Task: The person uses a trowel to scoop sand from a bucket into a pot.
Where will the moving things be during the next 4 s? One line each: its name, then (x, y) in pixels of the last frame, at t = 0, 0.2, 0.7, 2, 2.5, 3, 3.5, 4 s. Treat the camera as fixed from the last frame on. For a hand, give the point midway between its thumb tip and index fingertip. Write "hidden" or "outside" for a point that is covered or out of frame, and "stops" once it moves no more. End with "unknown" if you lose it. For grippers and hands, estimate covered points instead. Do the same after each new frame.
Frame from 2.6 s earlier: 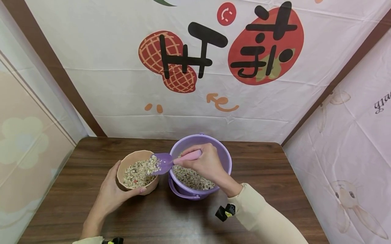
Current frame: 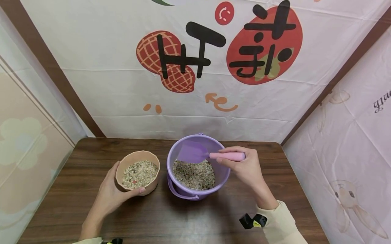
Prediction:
purple trowel with pink handle: (211, 155) (215, 157) (217, 161) (216, 164) (211, 165) (204, 166) (205, 167) (206, 169)
left hand: (122, 173) (123, 173) (122, 173) (168, 168) (171, 167) (171, 168) unknown
right hand: (210, 156) (215, 158) (217, 162) (215, 164) (209, 164) (201, 164) (205, 166) (208, 166)

